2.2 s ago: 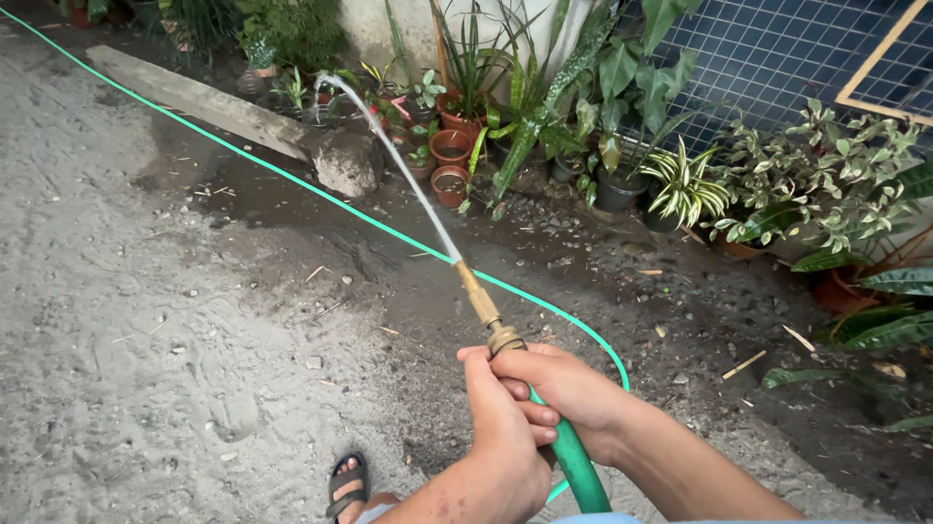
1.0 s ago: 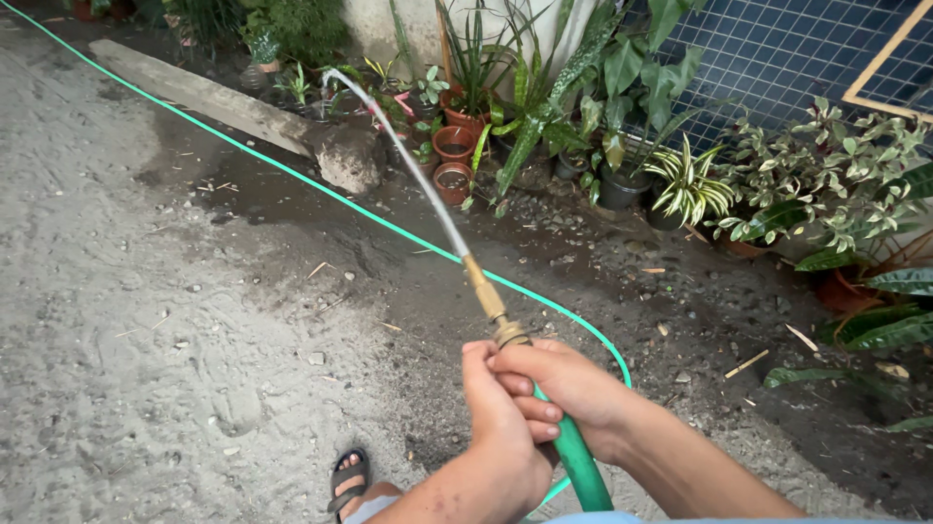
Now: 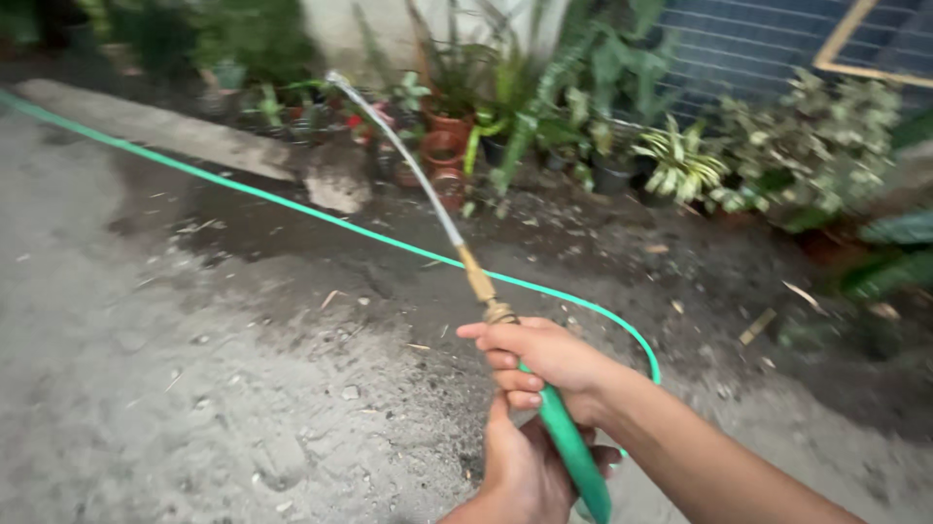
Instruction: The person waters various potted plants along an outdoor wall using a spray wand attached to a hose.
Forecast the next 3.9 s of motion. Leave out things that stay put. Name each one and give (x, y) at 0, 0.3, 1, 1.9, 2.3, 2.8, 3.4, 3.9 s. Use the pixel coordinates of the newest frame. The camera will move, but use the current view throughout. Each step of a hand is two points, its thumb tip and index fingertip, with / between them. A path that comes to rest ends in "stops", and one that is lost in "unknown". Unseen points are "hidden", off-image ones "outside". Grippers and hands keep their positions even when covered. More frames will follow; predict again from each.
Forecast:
green garden hose with brass spray nozzle: (494, 307) (434, 300) (413, 311) (388, 324) (390, 327) (398, 324) (400, 320) (409, 330)
left hand: (514, 381)/(567, 396) (448, 363)/(503, 376) (404, 325)/(402, 385) unknown
right hand: (485, 339)/(461, 335) (421, 334)/(404, 331) (401, 340)/(377, 338) (364, 363)/(359, 348) (367, 366)/(358, 353) (371, 361)/(364, 347) (393, 338)/(393, 372) (400, 360)/(390, 375)

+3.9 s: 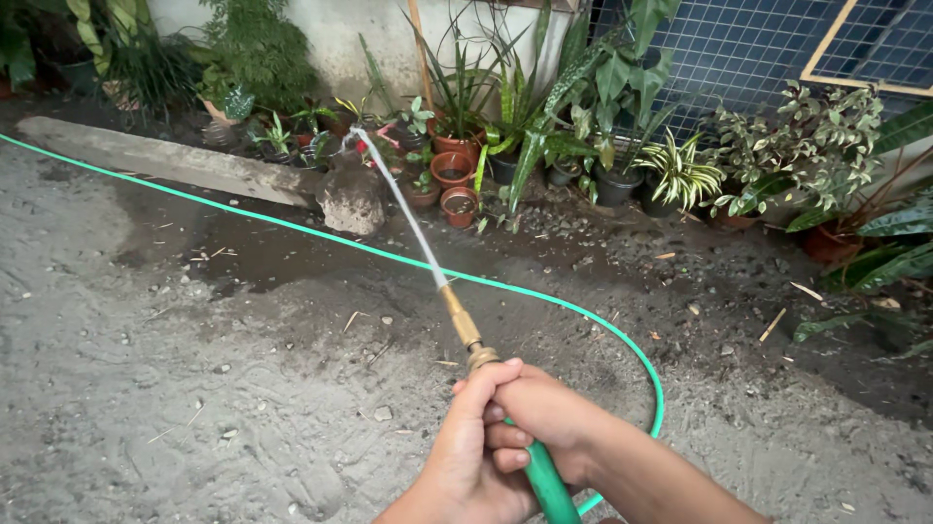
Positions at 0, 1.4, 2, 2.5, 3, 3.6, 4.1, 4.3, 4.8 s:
green garden hose with brass spray nozzle: (478, 351) (484, 346) (482, 336) (477, 330) (477, 331) (474, 335) (481, 338) (486, 339) (501, 347)
left hand: (502, 361)/(482, 416) (508, 356)/(497, 407) (506, 345)/(496, 400) (500, 338)/(490, 392) (498, 339)/(490, 394) (498, 345)/(488, 397) (503, 347)/(493, 403) (506, 349)/(499, 402) (524, 359)/(516, 412)
right hand: (473, 382)/(469, 399) (484, 371)/(466, 386) (483, 365)/(466, 377) (476, 359)/(460, 372) (476, 357)/(456, 372) (473, 363)/(452, 374) (479, 359)/(459, 379) (485, 361)/(462, 378) (499, 371)/(477, 388)

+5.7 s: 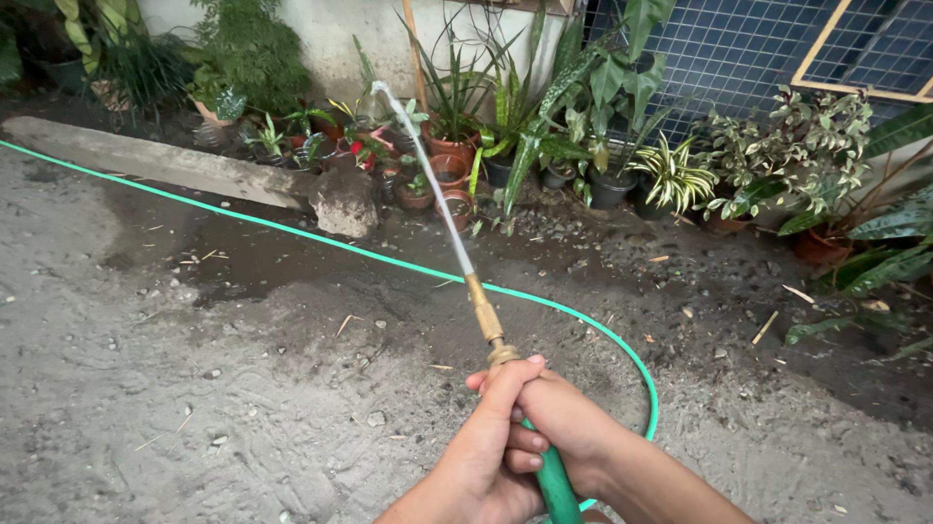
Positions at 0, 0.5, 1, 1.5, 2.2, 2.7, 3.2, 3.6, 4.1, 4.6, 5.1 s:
green garden hose with brass spray nozzle: (499, 346) (499, 346) (497, 346) (500, 344) (499, 344) (495, 350) (496, 352) (487, 352) (474, 353) stops
left hand: (523, 359)/(513, 414) (521, 357)/(509, 414) (521, 357)/(507, 415) (521, 354)/(512, 411) (523, 351)/(512, 408) (519, 359)/(509, 412) (520, 361)/(508, 415) (512, 360)/(502, 414) (502, 362)/(491, 416) stops
right hand: (494, 377)/(474, 386) (495, 376)/(472, 387) (498, 370)/(475, 388) (499, 373)/(477, 384) (500, 373)/(476, 384) (493, 375)/(473, 391) (495, 379)/(473, 394) (487, 379)/(466, 394) (481, 385)/(454, 394) stops

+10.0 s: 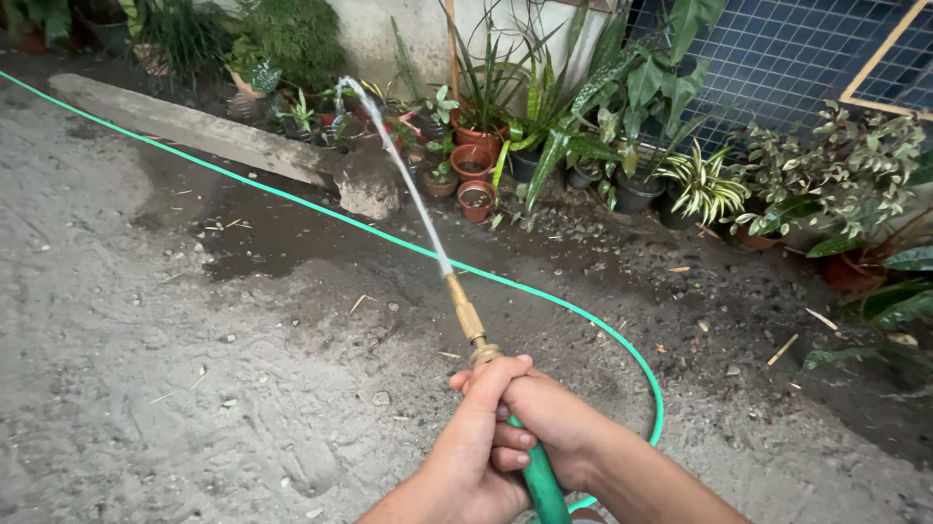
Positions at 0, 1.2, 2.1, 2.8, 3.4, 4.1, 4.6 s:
green garden hose with brass spray nozzle: (483, 346) (493, 351) (496, 347) (507, 345) stops
left hand: (505, 355)/(489, 410) (526, 367)/(507, 415) (528, 363)/(510, 412) (537, 356)/(518, 408) (535, 352)/(515, 406) (538, 360)/(523, 409) (537, 356)/(515, 405)
right hand: (482, 375)/(459, 389) (490, 380)/(470, 392) (494, 379)/(472, 387) (502, 375)/(482, 384) stops

